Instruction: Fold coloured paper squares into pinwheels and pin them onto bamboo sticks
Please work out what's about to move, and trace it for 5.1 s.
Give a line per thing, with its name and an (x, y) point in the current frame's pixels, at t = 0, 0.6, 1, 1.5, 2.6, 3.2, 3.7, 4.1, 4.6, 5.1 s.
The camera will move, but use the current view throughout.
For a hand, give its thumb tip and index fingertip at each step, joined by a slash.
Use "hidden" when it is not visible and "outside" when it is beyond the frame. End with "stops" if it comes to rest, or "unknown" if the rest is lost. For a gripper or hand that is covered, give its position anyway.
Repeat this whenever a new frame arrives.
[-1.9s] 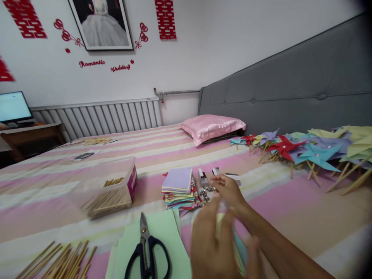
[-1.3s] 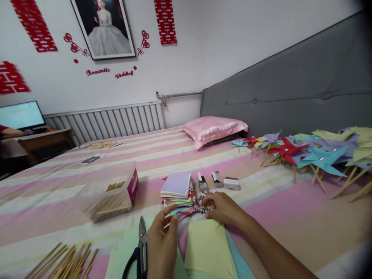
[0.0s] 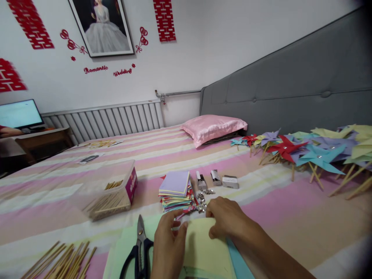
pale yellow paper square: (205, 243) (196, 215) (192, 189) (188, 216) (190, 221) (190, 224) (190, 224) (191, 223) (192, 223) (194, 223)
left hand: (187, 219)/(185, 211) (178, 207)/(182, 203) (166, 204)/(178, 205) (171, 205)/(177, 199) (185, 211)/(187, 209) (187, 210)/(189, 208) (189, 213)/(190, 209) (190, 213)/(192, 210) stops
right hand: (215, 238)/(209, 221) (206, 201)/(205, 203) (202, 187)/(202, 186) (206, 215)/(207, 214) (207, 214)/(200, 207) (208, 227)/(202, 224) (203, 223)/(204, 221) (202, 224)/(206, 221) stops

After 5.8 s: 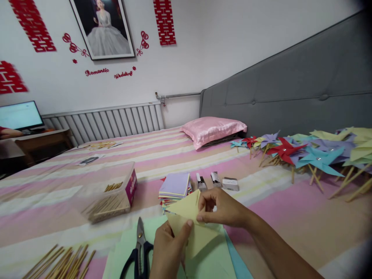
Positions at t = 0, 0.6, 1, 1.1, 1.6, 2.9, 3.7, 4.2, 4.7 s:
pale yellow paper square: (194, 222) (191, 218) (189, 217) (190, 217) (197, 222) (200, 227) (186, 221) (181, 218) (182, 218)
left hand: (192, 219)/(193, 217) (192, 215)/(191, 208) (192, 216)/(189, 206) (192, 217)/(190, 206) (190, 212)/(191, 205) (200, 226)/(199, 228) (186, 218)/(185, 215) (180, 214)/(179, 205) (183, 214)/(181, 207)
right hand: (198, 220)/(203, 215) (195, 215)/(188, 191) (193, 216)/(187, 187) (193, 217)/(186, 188) (201, 219)/(191, 190) (198, 215)/(191, 198) (205, 187)/(204, 181) (203, 215)/(194, 213) (200, 219)/(196, 218)

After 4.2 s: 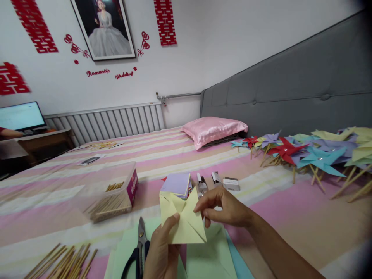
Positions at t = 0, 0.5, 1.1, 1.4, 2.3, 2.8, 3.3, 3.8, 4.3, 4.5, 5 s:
pale yellow paper square: (182, 217) (183, 217) (185, 217) (185, 218) (187, 217) (187, 216) (188, 216) (186, 218) (186, 218) (188, 217) (195, 222)
left hand: (181, 214)/(179, 205) (183, 214)/(182, 207) (187, 215)/(185, 216) (185, 214)/(185, 215) (190, 213)/(187, 214) (191, 212)/(187, 214) (192, 213)/(188, 214) (190, 214)/(188, 215) (190, 214)/(187, 207) (191, 214)/(190, 209) (193, 214)/(197, 210)
right hand: (203, 215)/(195, 213) (201, 218)/(197, 218) (196, 221)/(199, 218) (192, 220)/(198, 216) (190, 216)/(199, 213) (191, 211)/(201, 212) (191, 211)/(200, 211) (190, 214)/(200, 215) (190, 213)/(194, 194) (191, 213)/(191, 189) (199, 215)/(192, 187)

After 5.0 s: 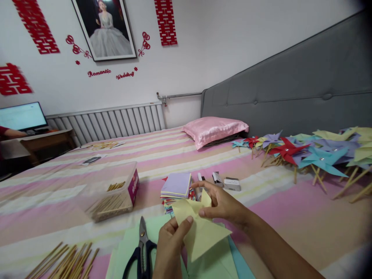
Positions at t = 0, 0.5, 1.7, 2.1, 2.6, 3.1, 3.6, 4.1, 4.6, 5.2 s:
pale yellow paper square: (196, 221) (199, 225) (185, 215) (175, 213) (177, 214) (178, 213) (179, 212) (180, 210) stops
left hand: (194, 213)/(198, 210) (200, 219)/(198, 212) (187, 213)/(182, 204) (176, 211)/(173, 202) (180, 210)/(179, 201) (180, 211)/(174, 201) (181, 210)/(174, 201) (184, 211)/(178, 206) (183, 212)/(176, 202) (186, 210)/(180, 200)
right hand: (201, 215)/(193, 187) (201, 222)/(190, 190) (201, 192)/(198, 178) (200, 229)/(186, 217) (191, 228)/(189, 225) (185, 217)/(188, 219) (184, 210)/(189, 212) (185, 211)/(189, 213) (185, 212)/(191, 215) (187, 208)/(190, 185)

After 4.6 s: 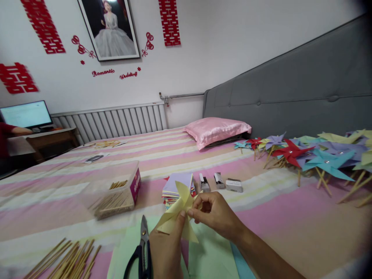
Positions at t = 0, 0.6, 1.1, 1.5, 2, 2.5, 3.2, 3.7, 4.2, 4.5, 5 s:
pale yellow paper square: (183, 209) (185, 211) (197, 217) (201, 222) (196, 220) (195, 218) (178, 213) (178, 211) (177, 209) (179, 208) (182, 206)
left hand: (185, 211)/(179, 202) (188, 209)/(183, 199) (191, 211)/(193, 211) (201, 219)/(200, 225) (195, 217)/(193, 219) (195, 215)/(193, 215) (178, 211)/(177, 206) (181, 211)/(179, 208) (180, 211)/(177, 212) (182, 211)/(178, 210) (183, 210)/(182, 211)
right hand: (188, 211)/(193, 215) (190, 208)/(193, 185) (201, 213)/(196, 186) (203, 224)/(193, 190) (199, 217)/(193, 186) (199, 212)/(194, 187) (199, 240)/(181, 227) (186, 230)/(184, 226) (185, 217)/(188, 220) (187, 213)/(189, 218) (187, 211)/(191, 216)

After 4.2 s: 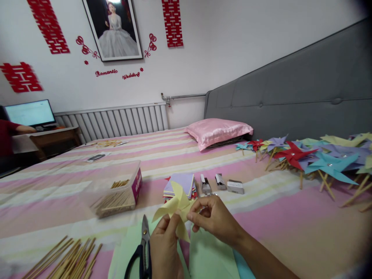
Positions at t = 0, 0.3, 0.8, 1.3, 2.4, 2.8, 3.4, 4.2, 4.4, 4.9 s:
right hand: (186, 217)/(189, 221) (189, 213)/(191, 218) (189, 211)/(192, 216) (188, 213)/(190, 216) (214, 209)/(207, 210) (213, 205)/(208, 208) (216, 203)/(210, 204) (217, 209)/(210, 210) (216, 205)/(211, 209) (217, 200)/(213, 202)

